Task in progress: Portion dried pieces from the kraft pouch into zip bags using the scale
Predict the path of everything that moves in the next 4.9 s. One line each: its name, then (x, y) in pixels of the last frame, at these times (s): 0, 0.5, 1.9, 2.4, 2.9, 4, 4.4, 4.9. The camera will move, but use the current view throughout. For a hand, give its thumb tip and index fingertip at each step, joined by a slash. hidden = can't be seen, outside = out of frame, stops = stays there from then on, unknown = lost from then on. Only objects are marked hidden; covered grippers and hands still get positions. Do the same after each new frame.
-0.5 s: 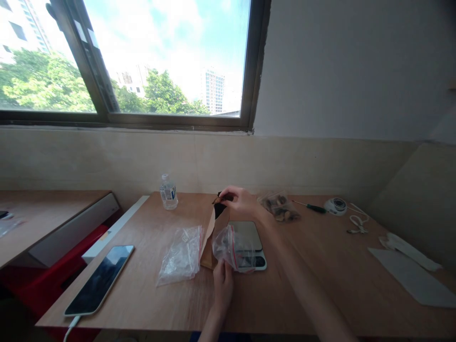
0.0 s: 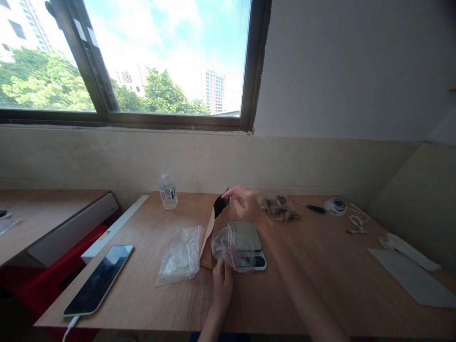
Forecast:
clear zip bag with red seal: (232, 247) (246, 254) (185, 275) (184, 253) (184, 250) stops
clear zip bag with red seal: hidden hidden (287, 213) (286, 211) (285, 264) (255, 267) (254, 262) (253, 258)
left hand: (229, 260)/(233, 261) (238, 262)/(240, 253) (181, 275)/(173, 259) (182, 242)/(177, 227) (194, 247)/(194, 236) (265, 280)/(262, 280) (258, 270)/(262, 275) (265, 264)/(263, 277)
right hand: (235, 199)/(223, 200) (249, 242)/(248, 243) (269, 240)/(265, 236) (283, 221)/(282, 221) (305, 252)/(306, 252) (266, 278)/(262, 273) (263, 280)/(259, 281) (266, 262)/(262, 267)

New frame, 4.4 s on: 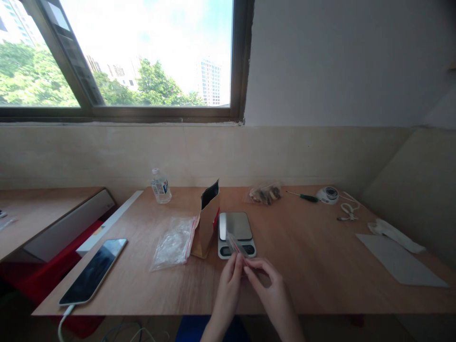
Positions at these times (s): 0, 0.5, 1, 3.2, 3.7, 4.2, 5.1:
clear zip bag with red seal: (237, 250) (236, 246) (256, 232) (225, 241) (225, 240) (224, 240) (220, 241)
bunch of brown dried slices: hidden hidden (259, 235) (216, 189) (210, 193) hidden hidden
left hand: (243, 257)/(247, 261) (249, 251)/(248, 264) (240, 250)/(239, 240) (233, 249)/(236, 244) (234, 250)/(237, 243) (233, 248)/(234, 240) (233, 249)/(230, 236)
right hand: (247, 266)/(244, 267) (251, 249)/(248, 255) (269, 212)/(268, 214) (221, 189)/(219, 183) (215, 191)/(207, 185) (200, 180)/(201, 175) (220, 216)/(216, 217)

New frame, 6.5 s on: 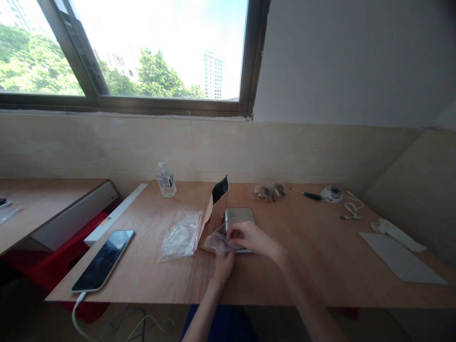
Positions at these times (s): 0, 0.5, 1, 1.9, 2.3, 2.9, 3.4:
clear zip bag with red seal: (223, 241) (226, 239) (225, 239) (237, 225) (240, 219) (238, 220) (243, 224)
dark dried piece: (225, 231) (222, 179) hidden hidden hidden hidden hidden
tan dried slice: hidden hidden hidden (238, 229) (258, 208) (237, 176) hidden
left hand: (233, 245)/(231, 236) (235, 240)/(235, 231) (235, 241)/(233, 230) (236, 240)/(238, 236) (232, 238)/(234, 230) (228, 236)/(231, 231) (233, 237)/(237, 234)
right hand: (231, 241)/(228, 243) (229, 183)/(225, 179) (242, 225)/(233, 230) (239, 236)/(234, 230) (255, 211)/(252, 207) (240, 179)/(237, 174) (249, 203)/(249, 194)

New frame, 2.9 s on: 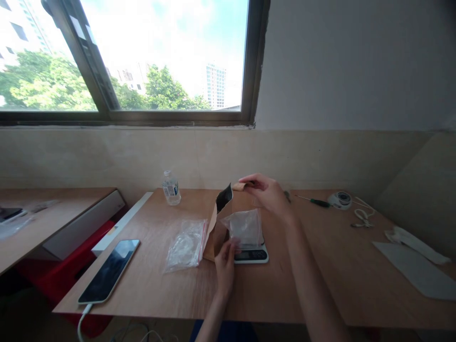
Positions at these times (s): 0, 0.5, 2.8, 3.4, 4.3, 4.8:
clear zip bag with red seal: (243, 229) (248, 233) (186, 243) stops
clear zip bag with red seal: hidden hidden (279, 199) (281, 197) (286, 266) (248, 257)
left hand: (234, 245)/(237, 240) (238, 247)/(242, 243) (193, 252)/(194, 240) (238, 281)/(246, 280) (271, 263)/(269, 268) (258, 259)/(261, 268)
right hand: (244, 187)/(241, 183) (254, 212)/(253, 202) unknown

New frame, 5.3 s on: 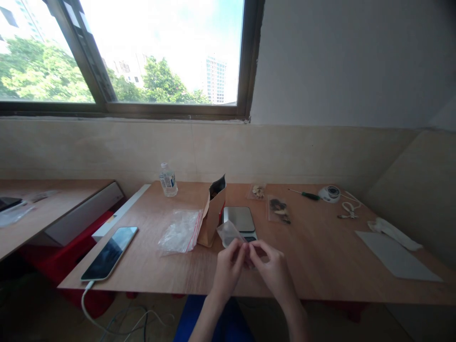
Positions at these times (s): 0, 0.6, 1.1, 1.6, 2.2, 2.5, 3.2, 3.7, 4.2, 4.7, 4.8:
clear zip bag with red seal: (233, 237) (249, 227) (230, 226) (227, 231) (229, 223) (224, 230) (230, 227) (228, 224) stops
bunch of dark and tan dried strips: hidden (250, 231) (234, 232) (234, 232) (243, 217) (236, 226) (250, 213) (229, 174) (216, 185) hidden hidden
pale dried slices: hidden (257, 237) (244, 233) (242, 231) (240, 229) (233, 239) (245, 232) (237, 226) stops
left hand: (246, 247)/(248, 257) (244, 251)/(243, 242) (237, 240)/(231, 226) (231, 243)/(233, 241) (231, 239)/(230, 227) (239, 246)/(230, 229) (231, 238)/(229, 226) stops
right hand: (249, 248)/(246, 253) (268, 208)/(263, 210) (246, 223)/(240, 222) (232, 241)/(221, 229) (237, 219)/(236, 214) (231, 226)/(226, 224) (255, 213)/(252, 209) (229, 176)/(228, 173) (219, 181)/(217, 183) (222, 184)/(216, 174) (239, 183)/(235, 179)

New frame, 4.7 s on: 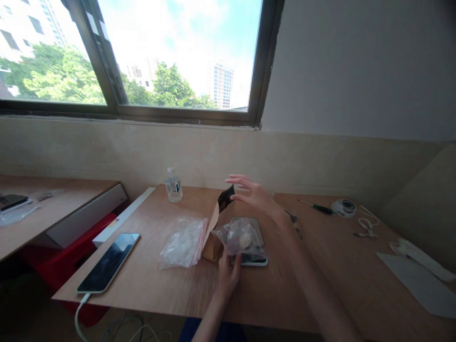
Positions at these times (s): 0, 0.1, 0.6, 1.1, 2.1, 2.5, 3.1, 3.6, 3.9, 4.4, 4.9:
clear zip bag with red seal: (239, 237) (238, 238) (236, 239) (237, 236) (239, 236) (247, 238) (246, 232) (248, 237) (250, 241) (257, 248) (238, 265)
pale dried slices: (247, 239) (245, 239) (246, 239) (260, 198) hidden hidden hidden hidden hidden hidden hidden
small dark dried piece: hidden hidden hidden hidden hidden hidden (268, 222) (228, 192) hidden hidden hidden
left hand: (239, 254)/(236, 240) (239, 253)/(236, 241) (236, 253)/(234, 240) (236, 252)/(233, 239) (236, 253)/(231, 238) (234, 248)/(226, 233) (235, 248)/(231, 238) (236, 248)/(234, 240) (237, 248)/(235, 241) (242, 257)/(243, 247) (227, 255)/(229, 256)
right hand: (232, 195)/(227, 183) (251, 195)/(247, 190) (240, 247)/(236, 235) (252, 202)/(254, 195) (245, 234)/(242, 235) unknown

